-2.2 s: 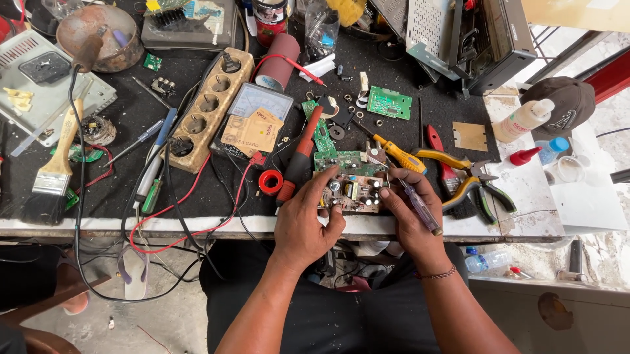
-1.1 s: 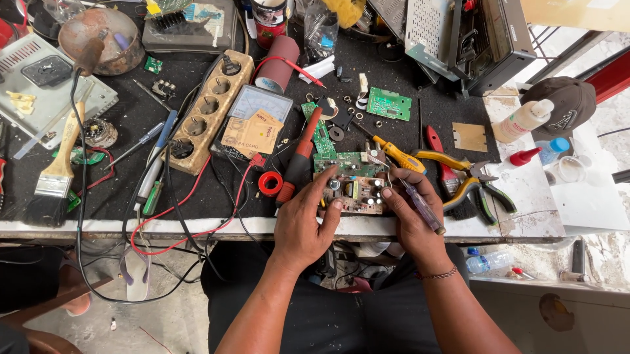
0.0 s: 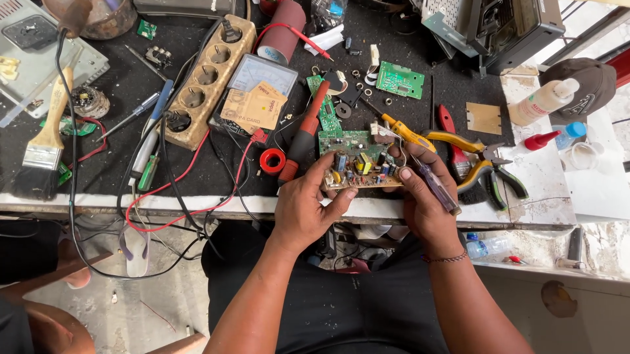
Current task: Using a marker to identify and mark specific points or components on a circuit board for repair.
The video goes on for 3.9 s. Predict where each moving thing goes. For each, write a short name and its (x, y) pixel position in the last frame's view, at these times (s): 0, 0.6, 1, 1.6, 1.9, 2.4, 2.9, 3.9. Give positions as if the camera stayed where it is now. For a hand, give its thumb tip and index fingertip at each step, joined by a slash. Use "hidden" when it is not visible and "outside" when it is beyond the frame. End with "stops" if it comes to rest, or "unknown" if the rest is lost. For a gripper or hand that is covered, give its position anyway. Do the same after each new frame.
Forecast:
left hand: (356, 195)/(336, 151) (355, 192)/(337, 153) (356, 191)/(337, 153) (356, 191)/(337, 152) (356, 190)/(337, 152) (354, 191)/(335, 146) (352, 185)/(342, 153) (352, 187)/(355, 161)

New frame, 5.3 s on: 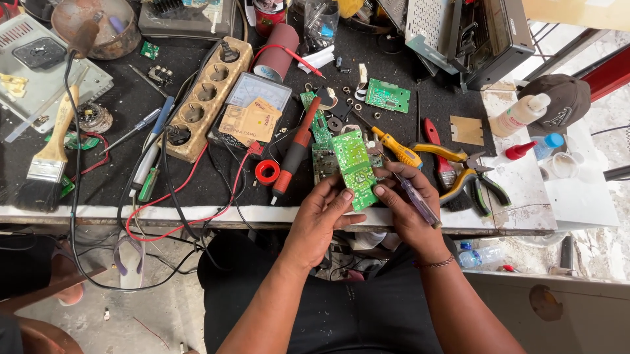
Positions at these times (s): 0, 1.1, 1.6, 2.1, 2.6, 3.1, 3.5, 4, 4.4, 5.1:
pen-like tool with translucent purple handle: (417, 200) (415, 199) (414, 201) (411, 203) (408, 214) (397, 223) (392, 223) (400, 218) stops
left hand: (353, 188)/(355, 180) (349, 199)/(347, 182) (350, 198)/(344, 179) (344, 202)/(344, 182) (345, 199)/(337, 181) (347, 198)/(335, 178) (355, 204)/(336, 178) (355, 207)/(336, 177) (354, 204)/(337, 178) (351, 203)/(339, 177)
right hand: (378, 189)/(388, 166) (375, 190)/(384, 167) (373, 190)/(382, 167) (370, 192)/(380, 168) (374, 200)/(373, 190) (363, 205)/(363, 197) (358, 209)/(357, 199) (360, 208)/(360, 200) (363, 204)/(365, 195) (362, 202)/(362, 194)

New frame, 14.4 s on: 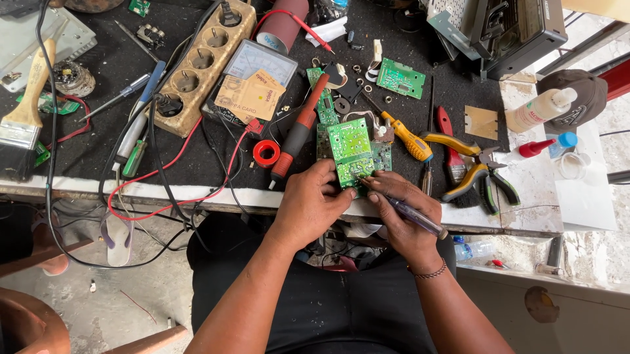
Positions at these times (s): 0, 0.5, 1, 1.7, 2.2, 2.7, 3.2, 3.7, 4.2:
small circuit board with brown component side and green underside: (352, 156) (351, 156) (351, 156) (352, 159) (355, 164) (361, 166) (363, 163) (360, 163) (352, 162)
pen-like tool with translucent purple handle: (408, 210) (404, 211) (406, 212) (412, 210) (432, 205) (408, 187) (400, 184) (406, 195) (417, 196)
left hand: (354, 192)/(344, 169) (356, 193)/(342, 169) (357, 193)/(341, 169) (355, 194)/(341, 169) (349, 193)/(343, 168) (345, 191)/(339, 166) (357, 197)/(341, 164) (341, 184)/(341, 162) (350, 196)/(336, 163)
right hand: (369, 194)/(372, 181) (366, 192)/(369, 183) (366, 194)/(369, 186) (373, 191)/(375, 182) (396, 180)/(396, 169) (349, 211)/(392, 150) (346, 211)/(385, 148) (359, 207)/(386, 157) (397, 180)/(393, 155)

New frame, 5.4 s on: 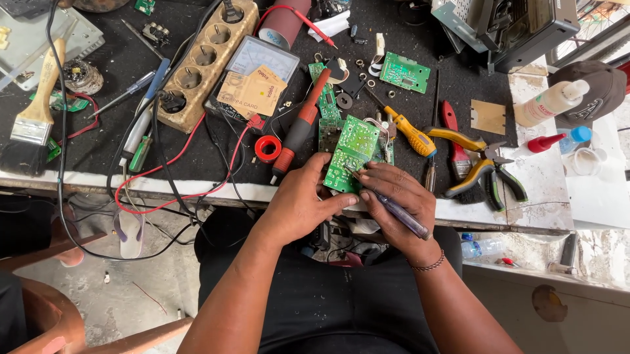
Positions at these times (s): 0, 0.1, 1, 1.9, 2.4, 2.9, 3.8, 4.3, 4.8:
left hand: (348, 198)/(330, 160) (348, 197)/(330, 160) (344, 180)/(337, 162) stops
right hand: (361, 191)/(359, 177) (359, 191)/(358, 178) (355, 194)/(351, 186) (356, 193)/(349, 189) (359, 192)/(353, 188) (360, 195)/(353, 190) (357, 195)/(349, 193) (361, 194)/(355, 191) (357, 195)/(351, 194)

